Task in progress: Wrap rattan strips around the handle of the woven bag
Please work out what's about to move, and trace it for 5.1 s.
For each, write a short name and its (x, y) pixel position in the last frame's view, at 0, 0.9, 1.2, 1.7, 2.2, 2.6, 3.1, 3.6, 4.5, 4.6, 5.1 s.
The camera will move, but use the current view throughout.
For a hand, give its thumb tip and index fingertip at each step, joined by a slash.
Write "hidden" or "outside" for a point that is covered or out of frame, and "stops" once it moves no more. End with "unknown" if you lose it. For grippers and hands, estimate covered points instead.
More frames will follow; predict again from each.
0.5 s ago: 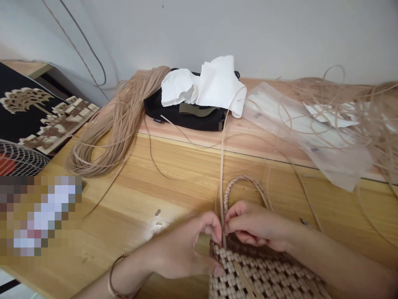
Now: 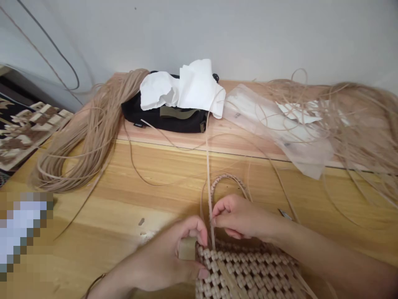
woven rattan bag: (246, 274) (251, 269) (267, 276) (269, 285) (271, 288) (258, 290) (267, 284) (263, 290) (242, 270) stops
long rattan strip: (208, 170) (248, 176) (247, 177) (247, 184) (245, 184) (243, 185) (242, 178) (239, 181) (258, 93) (224, 73) (187, 120)
left hand: (204, 278)/(204, 248) (272, 266)/(264, 262) (278, 295)/(274, 276) outside/(283, 289) outside/(286, 295) outside/(283, 289) outside/(277, 273) (289, 280)/(267, 277) outside outside outside
right hand: (217, 224)/(214, 226) (262, 227)/(264, 232) (273, 238)/(269, 239) (282, 247)/(278, 252) (285, 257)/(275, 258) (285, 265)/(281, 270) (269, 257)/(278, 262) (270, 237)/(275, 249) (287, 255)/(283, 260) (287, 256)/(284, 261) (290, 257)/(280, 255)

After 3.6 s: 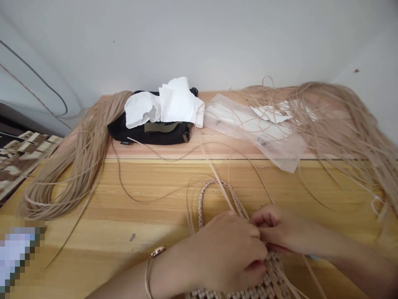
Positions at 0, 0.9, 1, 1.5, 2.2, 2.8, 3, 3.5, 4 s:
woven rattan bag: (249, 287) (232, 271) (232, 270) (232, 271) (232, 272) (232, 272) (232, 272) (236, 271) (243, 275)
long rattan strip: (221, 184) (209, 111) (187, 95) (165, 135) (217, 113) (166, 223) (200, 213) (221, 208) (196, 250)
left hand: (265, 272)/(247, 272) (175, 18)/(172, 28) outside (70, 35)/(56, 37) (106, 35)/(99, 36) (174, 154)/(178, 154) (173, 178)/(178, 177) (218, 242)/(226, 256) (222, 267)/(245, 267)
right hand: (251, 234)/(257, 245) (267, 248)/(267, 255) (266, 250)/(267, 255) (268, 250)/(265, 250) (343, 291)/outside (251, 239)/(253, 247) (251, 240)/(249, 246) (251, 243)/(241, 253) (244, 236)/(235, 240)

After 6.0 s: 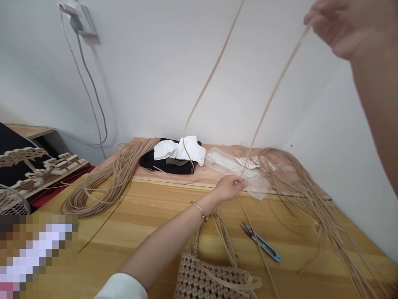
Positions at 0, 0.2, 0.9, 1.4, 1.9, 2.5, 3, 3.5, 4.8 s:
long rattan strip: (277, 87) (243, 27) (211, 203) (204, 205) (204, 208) (199, 208) (200, 210) (199, 211) hidden
left hand: (252, 188)/(247, 184) (232, 178)/(230, 192) (192, 237)/(191, 241) (185, 264)/(191, 257) (186, 260)/(191, 253) (188, 266)/(190, 253) (187, 268)/(192, 251) (186, 271)/(192, 253) unknown

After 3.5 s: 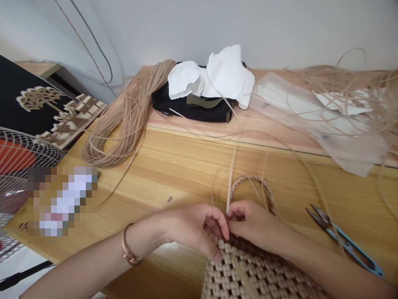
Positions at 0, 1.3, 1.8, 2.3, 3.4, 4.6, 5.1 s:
woven rattan bag: (252, 274) (254, 276) (254, 276) (254, 276) outside (247, 264) outside
long rattan strip: (232, 170) hidden (233, 148) (231, 152) stops
long rattan strip: hidden hidden hidden outside (313, 269) hidden hidden
right hand: (226, 229)/(228, 231) (321, 239)/(338, 264) (328, 273)/(338, 298) outside (294, 272)/(301, 289) unknown

